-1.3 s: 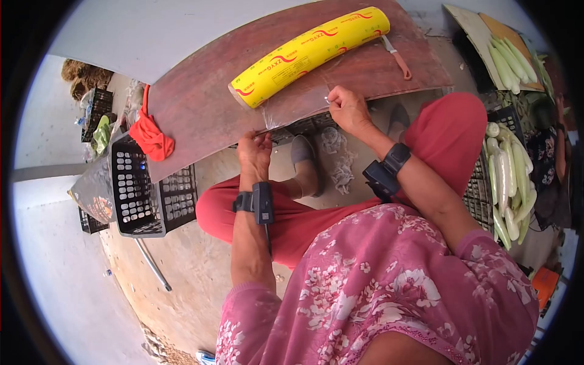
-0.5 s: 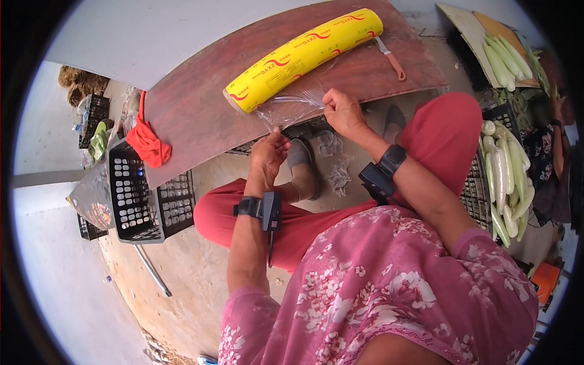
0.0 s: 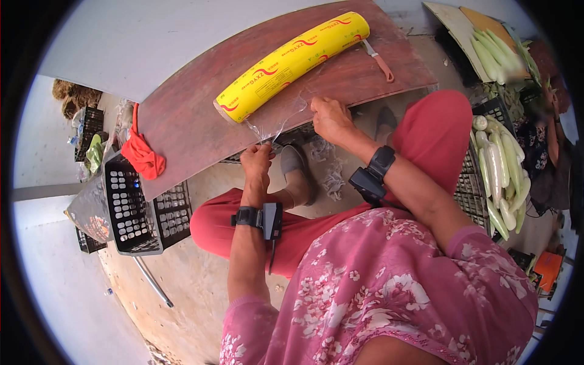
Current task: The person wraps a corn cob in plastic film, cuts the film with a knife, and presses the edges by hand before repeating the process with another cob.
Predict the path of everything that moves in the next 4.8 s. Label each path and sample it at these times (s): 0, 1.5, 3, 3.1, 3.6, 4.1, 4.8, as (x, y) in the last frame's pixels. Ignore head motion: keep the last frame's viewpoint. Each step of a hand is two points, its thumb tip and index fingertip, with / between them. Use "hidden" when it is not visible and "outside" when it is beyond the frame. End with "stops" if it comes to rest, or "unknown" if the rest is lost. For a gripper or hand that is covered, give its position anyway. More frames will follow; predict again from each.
pale green corn cob: hidden (485, 53) (290, 77) (303, 74) (278, 111) (268, 112) (275, 108)
left hand: (268, 141)/(268, 148) (264, 146)/(264, 155) (269, 144)/(271, 152) (270, 143)/(271, 153) (268, 144)/(270, 152) (268, 143)/(269, 152) (257, 146)/(258, 154)
right hand: (319, 113)/(316, 107) (486, 64)/(495, 64) (329, 92)/(311, 91) (328, 101)/(306, 98) (265, 115)/(265, 115) (276, 121)/(261, 109) (283, 117)/(267, 100)

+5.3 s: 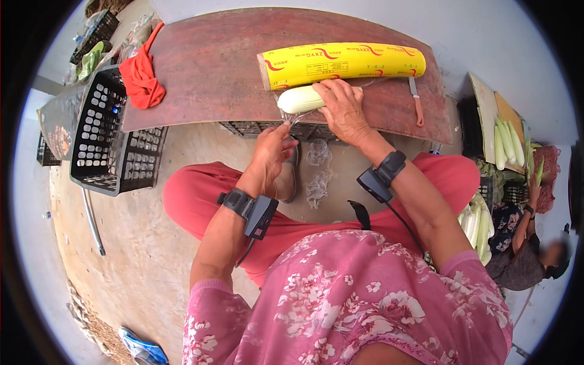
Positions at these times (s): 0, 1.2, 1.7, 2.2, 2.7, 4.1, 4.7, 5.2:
left hand: (286, 123)/(287, 128) (261, 94)/(264, 91) (277, 111)/(270, 95) (290, 113)/(288, 106) (290, 104)/(291, 100) (275, 92)/(277, 87) (343, 140)/(329, 98) (336, 126)/(324, 86)
right hand: (322, 110)/(317, 86) (310, 111)/(314, 89) (312, 111)/(315, 92) (313, 111)/(315, 91) (315, 111)/(317, 92) (313, 109)/(313, 92) (319, 101)/(316, 95) (320, 101)/(315, 88)

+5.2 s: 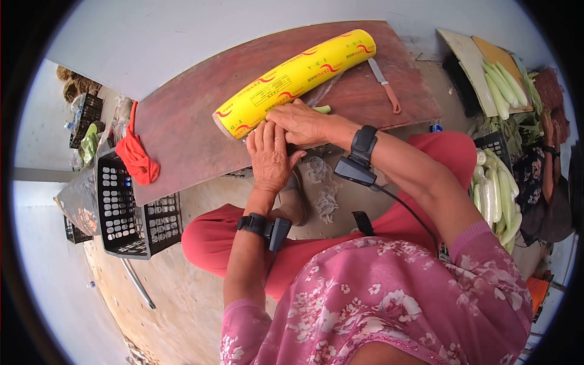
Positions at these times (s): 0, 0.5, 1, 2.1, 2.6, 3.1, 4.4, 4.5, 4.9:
pink-handled knife: (385, 85) (385, 85) (383, 84) (359, 111) (343, 101) (336, 96) (331, 99) (332, 104) (348, 120)
left hand: (306, 151)/(278, 120) (292, 136)/(276, 114) stops
right hand: (283, 133)/(273, 122) (324, 87)/(325, 84) (379, 87)/(386, 87) (361, 112)/(359, 107) (350, 98)/(349, 93) (343, 91)/(343, 91) (338, 96)/(337, 96) (338, 100)/(336, 100) (357, 117)/(357, 119)

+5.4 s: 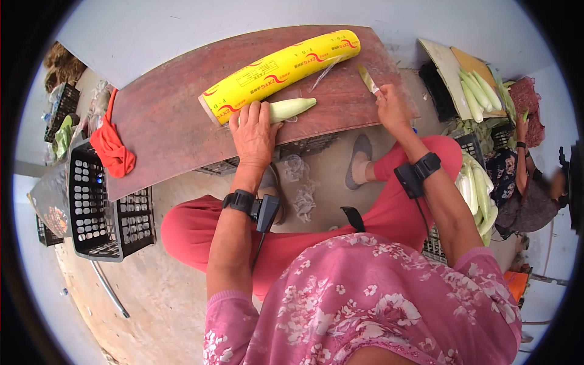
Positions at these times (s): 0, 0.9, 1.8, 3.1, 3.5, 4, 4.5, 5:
left hand: (279, 123)/(267, 104) (280, 121)/(267, 101) (279, 123)/(267, 101) (280, 120)/(267, 104) (279, 120)/(267, 107) (272, 109)/(267, 109) (266, 99)/(261, 100) (265, 98)/(261, 100)
right hand: (379, 94)/(381, 90) (299, 118)/(301, 115) (306, 116)/(308, 113) (315, 100)/(318, 101) (313, 102)/(314, 102) (312, 101)/(312, 102) (309, 92)/(308, 87) (292, 124)/(289, 109)

